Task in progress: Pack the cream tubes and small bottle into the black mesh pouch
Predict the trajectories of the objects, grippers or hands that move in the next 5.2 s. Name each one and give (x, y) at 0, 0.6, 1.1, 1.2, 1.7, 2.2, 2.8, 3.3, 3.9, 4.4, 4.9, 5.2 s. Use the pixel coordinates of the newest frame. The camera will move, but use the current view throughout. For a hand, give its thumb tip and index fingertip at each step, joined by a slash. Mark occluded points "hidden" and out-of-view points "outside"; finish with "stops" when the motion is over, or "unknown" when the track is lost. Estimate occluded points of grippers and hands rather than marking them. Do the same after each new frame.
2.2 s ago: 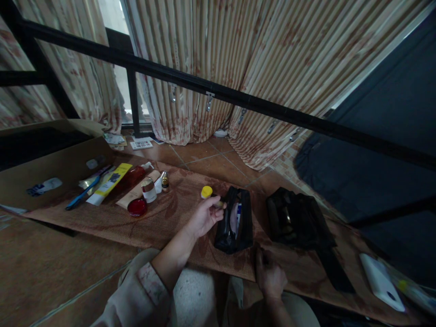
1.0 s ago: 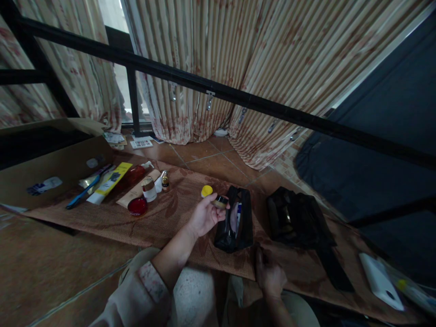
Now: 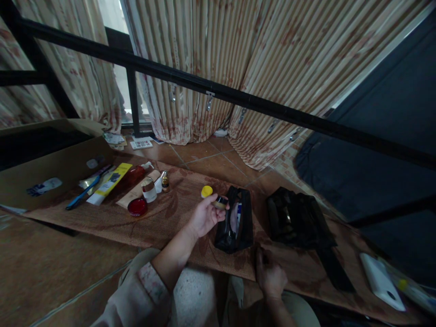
left hand: (218, 195)/(226, 200) (218, 195)/(226, 200) (217, 195)/(227, 200) (217, 195)/(226, 200) (218, 197)/(225, 198) (222, 211)/(223, 193) (226, 210)/(228, 195) (224, 208)/(226, 195) (223, 208)/(217, 195) stops

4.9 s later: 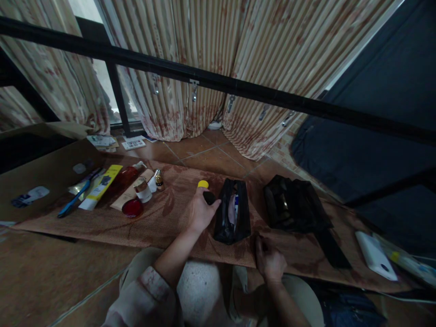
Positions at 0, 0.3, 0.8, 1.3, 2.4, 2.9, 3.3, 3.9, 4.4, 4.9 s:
left hand: (218, 201)/(210, 192) (218, 201)/(211, 191) (218, 202)/(213, 189) (218, 203)/(213, 189) (218, 202)/(216, 190) (217, 201)/(212, 188) (217, 201)/(212, 184) (217, 201)/(212, 185) (220, 200)/(212, 183) (219, 200)/(216, 184)

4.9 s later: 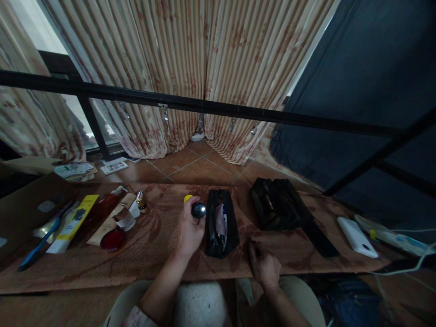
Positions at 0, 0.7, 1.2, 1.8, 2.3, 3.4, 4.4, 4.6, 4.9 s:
small jar with black lid: (198, 210) (199, 208) (195, 209) (198, 209) (199, 209) (201, 204) (220, 193) (218, 194) (215, 193)
left hand: (204, 215)/(199, 199) (206, 213)/(196, 202) (206, 214)/(197, 203) (208, 213)/(202, 205) (205, 210)/(199, 203) (199, 206)/(198, 198) (225, 212)/(229, 207) (225, 213)/(226, 207) (223, 207)/(224, 201)

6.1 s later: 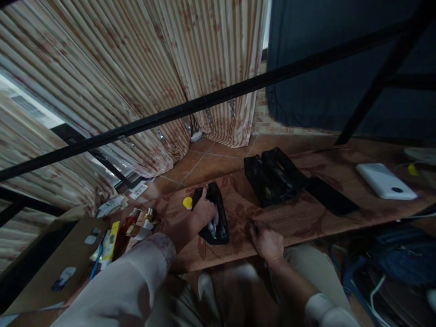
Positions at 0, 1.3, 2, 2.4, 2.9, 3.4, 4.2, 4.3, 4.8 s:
small white jar with yellow lid: (188, 203) (188, 203) (188, 203) (188, 202) (189, 202) (179, 199) (174, 202) (173, 203) (178, 202)
left hand: (212, 212)/(211, 216) (220, 215)/(217, 209) (213, 206)/(212, 212) (196, 196)/(201, 196) (189, 210)/(184, 197) (178, 198)/(181, 195) (165, 200)/(174, 201) (165, 201)/(174, 201) (167, 201)/(178, 199)

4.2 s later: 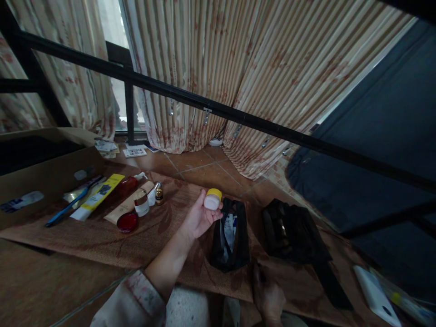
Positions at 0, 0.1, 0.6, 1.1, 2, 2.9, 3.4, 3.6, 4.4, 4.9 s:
small white jar with yellow lid: (213, 199) (213, 200) (212, 200) (210, 199) (207, 200) (203, 200) (211, 199) stops
left hand: (206, 192)/(219, 199) (207, 192)/(219, 199) (204, 192)/(216, 198) (203, 192)/(215, 197) (203, 193)/(218, 195) (198, 191)/(217, 197) (207, 199)/(216, 194) (211, 201)/(219, 192) (208, 194)/(218, 189) (204, 192)/(217, 196)

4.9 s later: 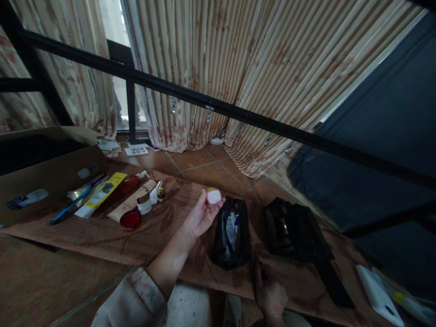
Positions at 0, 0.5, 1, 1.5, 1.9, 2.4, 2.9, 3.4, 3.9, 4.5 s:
left hand: (206, 190)/(219, 194) (208, 191)/(218, 193) (210, 194)/(214, 192) (210, 195)/(214, 193) (205, 192)/(219, 192) (204, 190)/(222, 193) (204, 191)/(221, 194) (206, 192)/(219, 193) (224, 206)/(215, 189) (218, 208)/(212, 192)

